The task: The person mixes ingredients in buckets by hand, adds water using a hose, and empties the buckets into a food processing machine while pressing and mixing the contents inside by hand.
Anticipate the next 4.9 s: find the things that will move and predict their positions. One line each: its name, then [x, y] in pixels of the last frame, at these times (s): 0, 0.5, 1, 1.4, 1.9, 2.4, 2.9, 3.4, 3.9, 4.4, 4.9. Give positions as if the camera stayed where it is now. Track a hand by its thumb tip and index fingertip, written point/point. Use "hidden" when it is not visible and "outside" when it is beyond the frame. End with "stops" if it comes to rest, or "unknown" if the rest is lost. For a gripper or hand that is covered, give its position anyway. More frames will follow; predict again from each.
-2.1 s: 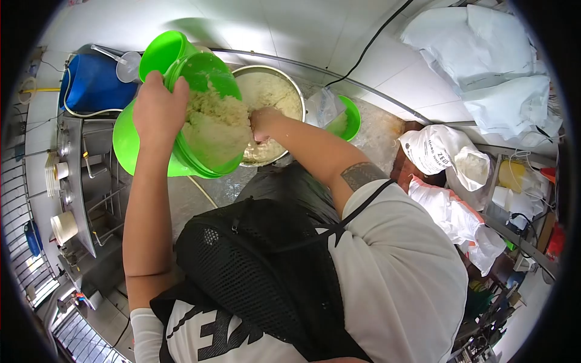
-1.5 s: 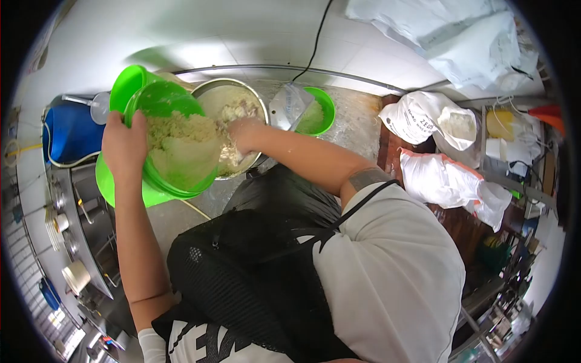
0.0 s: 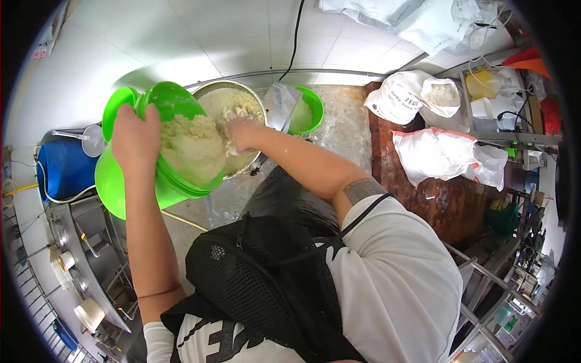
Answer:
large green plastic bucket: [165, 150] [170, 140] [149, 153] [151, 157] [142, 170] [134, 172] [137, 171] [129, 166] [131, 162] [129, 162] [132, 169]
left hand: [150, 105]/[133, 115] [154, 102]/[136, 112] [169, 104]/[149, 106] [129, 122]/[117, 131] [129, 116]/[119, 123] [125, 122]/[120, 122] [136, 118]/[128, 118] [140, 107]/[133, 103] [146, 105]/[139, 98] [166, 122]/[150, 118] [108, 141]/[101, 143]
right hand: [236, 143]/[232, 134] [231, 151]/[231, 143] [198, 163]/[181, 149] [212, 132]/[195, 127] [233, 144]/[230, 136] [238, 159]/[221, 135] [235, 143]/[232, 138] [244, 147]/[228, 131] [235, 141]/[227, 135] [146, 154]/[133, 136] [172, 137]/[171, 121]

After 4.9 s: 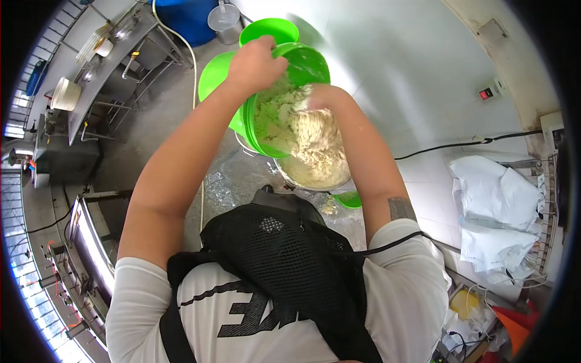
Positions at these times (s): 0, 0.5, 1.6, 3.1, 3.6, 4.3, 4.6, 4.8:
large green plastic bucket: [263, 95] [271, 96] [310, 114] [314, 111] [295, 100] [262, 95] [265, 96] [269, 96]
left hand: [281, 60]/[271, 50] [292, 66]/[280, 54] [311, 83]/[305, 65] [325, 99]/[325, 75] [328, 129]/[332, 101] [274, 62]/[267, 53] [281, 66]/[274, 55] [286, 72]/[279, 56]
right hand: [297, 112]/[306, 101] [316, 160]/[318, 150] [306, 163]/[306, 156] [305, 162]/[306, 158] [280, 94]/[286, 74] [315, 139]/[314, 118] [305, 162]/[312, 143] [307, 155]/[315, 149]

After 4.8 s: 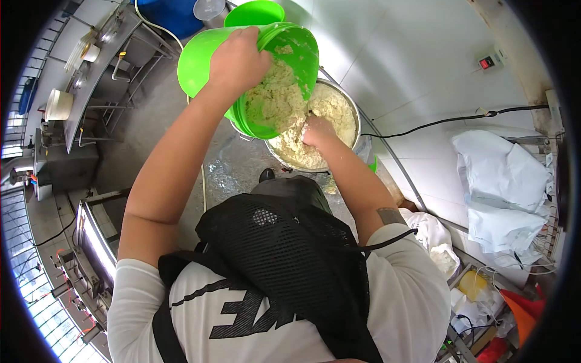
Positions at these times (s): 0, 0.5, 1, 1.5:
large green plastic bucket: [248, 77] [249, 78] [241, 83] [229, 86]
left hand: [263, 50]/[255, 35] [274, 72]/[269, 49] [247, 53]/[243, 38] [215, 56]/[213, 43]
right hand: [300, 136]/[308, 128] [270, 119]/[279, 101] [271, 121]/[276, 102] [298, 140]/[301, 113]

